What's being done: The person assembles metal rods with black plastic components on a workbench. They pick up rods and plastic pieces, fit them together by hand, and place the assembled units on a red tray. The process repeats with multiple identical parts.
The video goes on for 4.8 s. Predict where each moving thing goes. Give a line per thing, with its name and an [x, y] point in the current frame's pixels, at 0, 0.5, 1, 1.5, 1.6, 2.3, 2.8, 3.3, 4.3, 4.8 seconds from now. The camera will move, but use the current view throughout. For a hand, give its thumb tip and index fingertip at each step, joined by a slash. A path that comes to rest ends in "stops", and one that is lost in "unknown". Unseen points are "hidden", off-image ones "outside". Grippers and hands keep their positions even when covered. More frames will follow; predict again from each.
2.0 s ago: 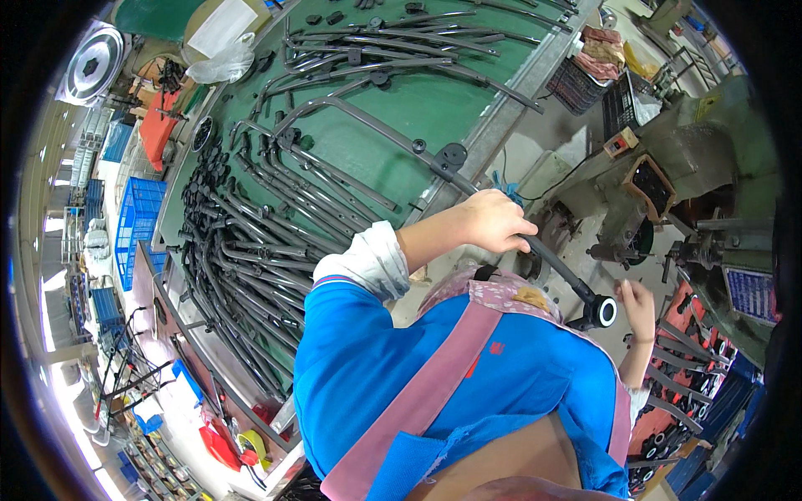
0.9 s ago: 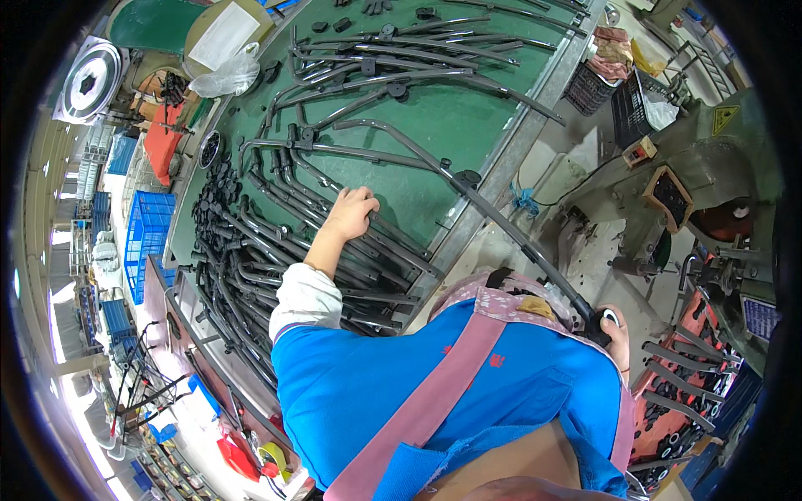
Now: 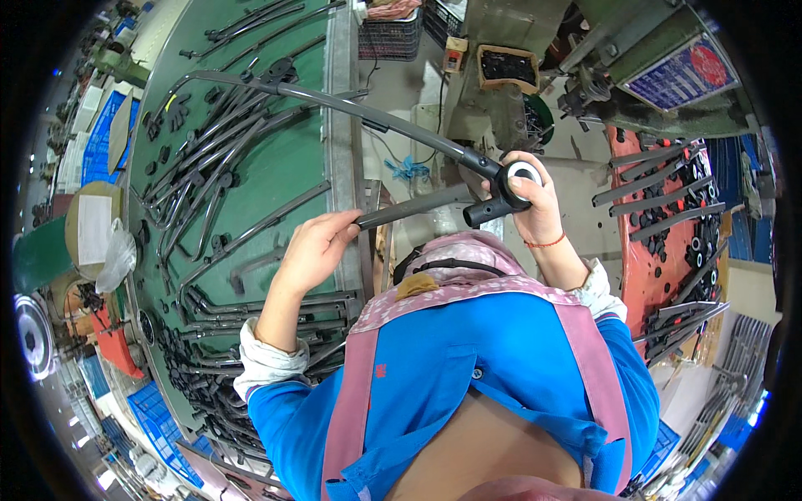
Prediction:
long bent metal rod with bracket and white-ringed hinge: [357, 110] [358, 112] [354, 114] [367, 124] [368, 119] [417, 140] [428, 98] [434, 109] stops
bent metal rod with black end fitting: [363, 222] [360, 242] [364, 247] [372, 237] [372, 227] [465, 156] [477, 112] [482, 120] stops
left hand: [353, 231]/[357, 216] [356, 253]/[356, 236] [365, 256]/[366, 245] [373, 247]/[372, 224] [371, 234]/[373, 208] [433, 165]/[456, 125] [449, 122]/[466, 90] [446, 132]/[459, 102] stops
right hand: [515, 180]/[504, 158] [503, 167]/[495, 147] [496, 165]/[489, 143] [495, 179]/[490, 155] [505, 181]/[498, 155] [572, 155]/[567, 144] [574, 118]/[574, 108] [570, 120]/[569, 102] [581, 116]/[582, 98] [569, 134]/[565, 117]

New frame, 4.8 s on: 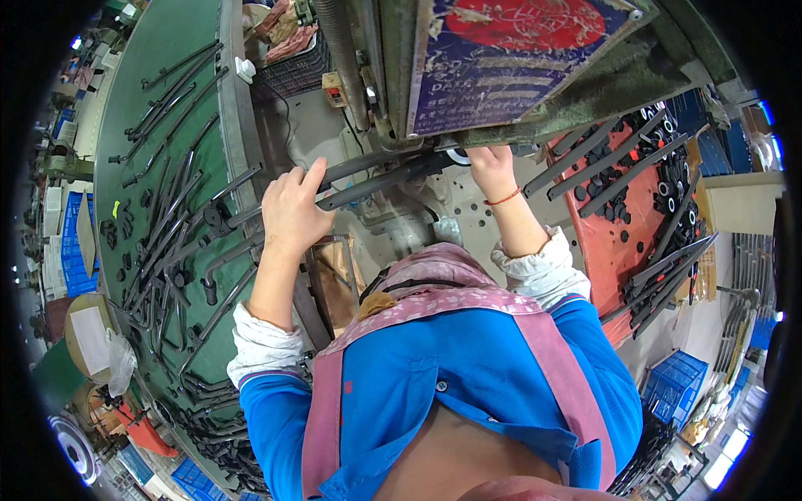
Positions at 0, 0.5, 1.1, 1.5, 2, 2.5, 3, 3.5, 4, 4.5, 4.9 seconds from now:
long bent metal rod with bracket and white-ringed hinge: [301, 188] [304, 179] [302, 185] [290, 187] [297, 189] [293, 202] [348, 280] [349, 279] [344, 284] [338, 278] [338, 274]
bent metal rod with black end fitting: [323, 204] [323, 199] [324, 203] [305, 212] [314, 208] [314, 227] [370, 301] [374, 296] [368, 301] [358, 298] [355, 296]
left hand: [323, 196]/[322, 160] [324, 196]/[321, 154] [321, 206]/[327, 172] [296, 214]/[291, 176] [295, 216]/[297, 183] [292, 236]/[290, 197] [367, 301]/[364, 266] [369, 295]/[366, 260] [370, 301]/[363, 267] [355, 299]/[356, 264] [354, 296]/[355, 260]
right hand: [462, 143]/[450, 127] [462, 127]/[456, 115] [446, 132]/[446, 112] [477, 132]/[468, 111] [486, 128]/[474, 107] [497, 121]/[489, 102] [397, 85]/[399, 83] [390, 84]/[390, 83] [390, 82]/[394, 79] [441, 117]/[439, 109] [432, 154]/[431, 151]

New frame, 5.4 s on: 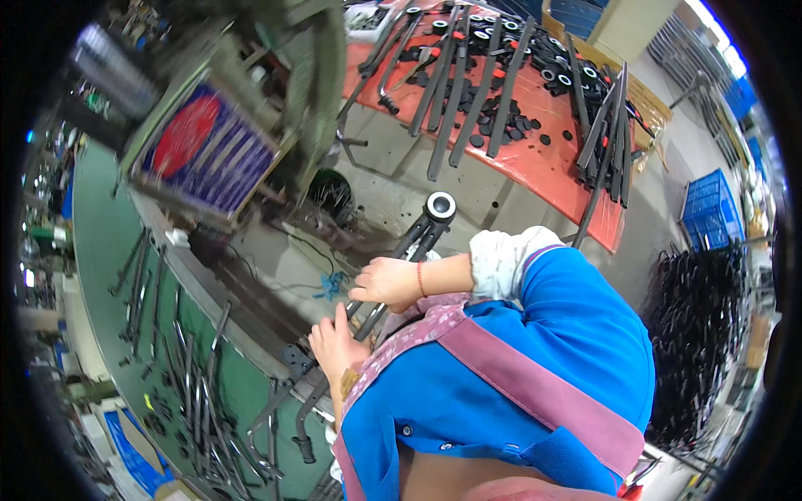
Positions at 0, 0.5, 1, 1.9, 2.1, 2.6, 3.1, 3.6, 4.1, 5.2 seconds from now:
long bent metal rod with bracket and white-ringed hinge: [351, 307] [433, 245] [448, 247] [459, 231] [454, 257] [404, 300] [383, 289] [361, 221] [359, 206] [359, 211]
bent metal rod with black end fitting: [368, 326] [441, 271] [460, 264] [480, 242] [474, 266] [426, 311] [405, 302] [390, 242] [389, 226] [375, 234]
curved flat grey metal bar: [482, 94] [482, 94] [529, 74] [481, 106] [470, 152] [415, 222] [395, 213] [377, 136] [385, 120] [413, 152]
left hand: [362, 334]/[338, 303] [375, 312]/[371, 299] [407, 301]/[404, 287] [441, 299]/[422, 284] [424, 330]/[414, 310] [387, 357]/[365, 332] [347, 309]/[339, 301] [305, 238]/[306, 238] [311, 221]/[311, 235] [321, 272]/[306, 233]
right hand: [389, 301]/[370, 294] [480, 239]/[460, 213] [502, 133]/[497, 130] [454, 162]/[446, 131] [439, 223]/[434, 190] [411, 276]/[409, 245] [392, 268]/[395, 237] [369, 204]/[365, 180] [366, 191]/[350, 192] [401, 194]/[350, 181]

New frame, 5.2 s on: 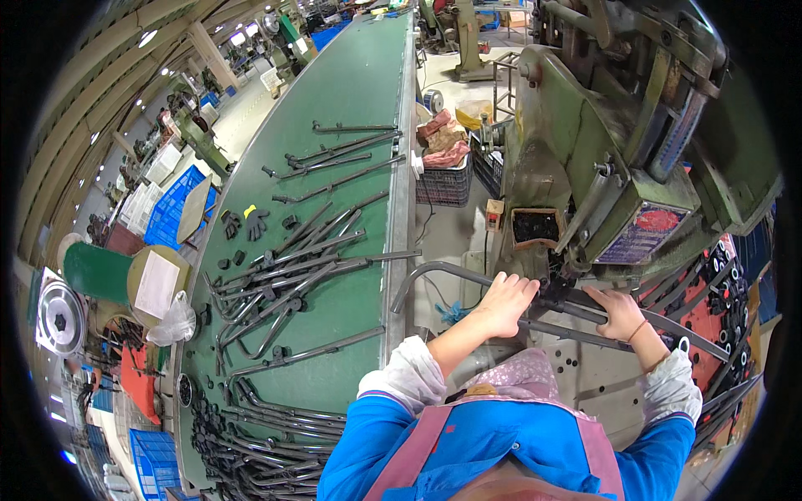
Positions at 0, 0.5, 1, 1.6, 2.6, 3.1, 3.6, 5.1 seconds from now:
long bent metal rod with bracket and white-ringed hinge: [574, 309] [571, 306] [564, 371] [590, 380] [604, 375] [603, 373] [604, 371] [594, 369]
bent metal rod with black end fitting: [566, 333] [561, 330] [558, 399] [587, 401] [595, 395] [593, 391] stops
curved flat grey metal bar: [649, 318] [653, 313] [642, 364] [647, 362] [652, 356] stops
round black plastic cap: hidden hidden hidden [647, 340] [586, 362] [580, 361] [581, 359] [569, 361]
left hand: [511, 316]/[532, 284] [512, 316]/[532, 282] [518, 389]/[520, 350] [561, 376]/[547, 364] [571, 375]/[560, 364] [572, 372]/[560, 364] [572, 371]/[561, 363] [571, 357]/[554, 362]
right hand: [602, 326]/[587, 286] [605, 325]/[590, 284] [584, 382]/[567, 346] [647, 341]/[650, 337] [590, 364]/[591, 351] [586, 360]/[589, 352] [585, 361]/[589, 354] [615, 391]/[610, 348]

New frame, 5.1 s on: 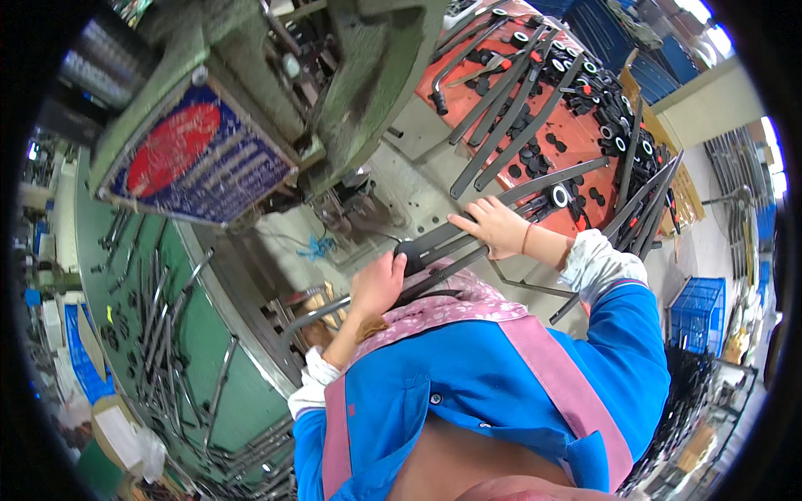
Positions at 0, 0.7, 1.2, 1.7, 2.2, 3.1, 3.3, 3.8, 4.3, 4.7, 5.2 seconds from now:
long bent metal rod with bracket and white-ringed hinge: [445, 248] [435, 134] [453, 52] [456, 50] hidden hidden hidden hidden hidden [447, 51] [447, 51]
bent metal rod with black end fitting: [451, 271] [462, 140] [463, 62] [476, 59] hidden hidden hidden hidden hidden [468, 54] [468, 54]
curved flat grey metal bar: [511, 197] [481, 74] [476, 25] [480, 25] hidden hidden hidden hidden hidden [468, 25] [468, 25]
round black plastic cap: [409, 257] [406, 142] [432, 50] [431, 50] hidden hidden hidden hidden hidden [426, 51] [426, 51]
long bent metal rod with black bracket: [218, 393] [218, 393] [218, 393] [218, 393] [218, 393] [216, 386] [211, 391] [202, 382] [256, 354] [293, 329] [352, 290]
left hand: [402, 256]/[392, 268] [406, 214]/[384, 170] [437, 99]/[419, 71] [424, 200]/[410, 187] [343, 298]/[329, 286] [232, 367]/[224, 360] [225, 376]/[217, 362] [217, 368]/[209, 345] [280, 340]/[277, 315] [321, 314]/[323, 291] [367, 281]/[366, 259]
right hand: [491, 252]/[450, 217] [488, 115]/[451, 91] [474, 41]/[457, 30] [443, 57]/[442, 56] [294, 147]/[298, 140] [357, 133]/[361, 133] [347, 183]/[355, 186] [336, 197]/[339, 195] [322, 213]/[322, 207] [443, 192]/[447, 186] [564, 149]/[566, 151]

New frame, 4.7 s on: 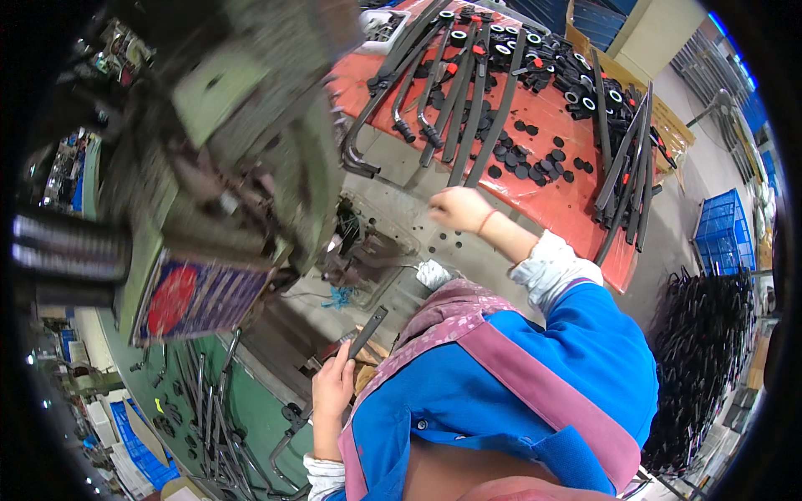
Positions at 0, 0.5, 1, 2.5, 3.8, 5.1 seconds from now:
long bent metal rod with black bracket: [330, 382] [370, 338] [381, 342] [364, 313] [306, 399] [283, 354]
black plastic hinge with white ring: hidden [552, 69] [538, 72] [500, 174] [349, 338] [334, 262]
left hand: [352, 363]/[348, 341] [386, 321]/[380, 301] [399, 310]/[389, 299] [389, 298]/[382, 275] [328, 381]/[317, 359] [303, 324]/[295, 304]
right hand: [431, 217]/[434, 209] [537, 129]/[540, 131] [523, 89]/[544, 78] [482, 211]/[479, 169] [378, 306]/[358, 285] [368, 235]/[343, 226]

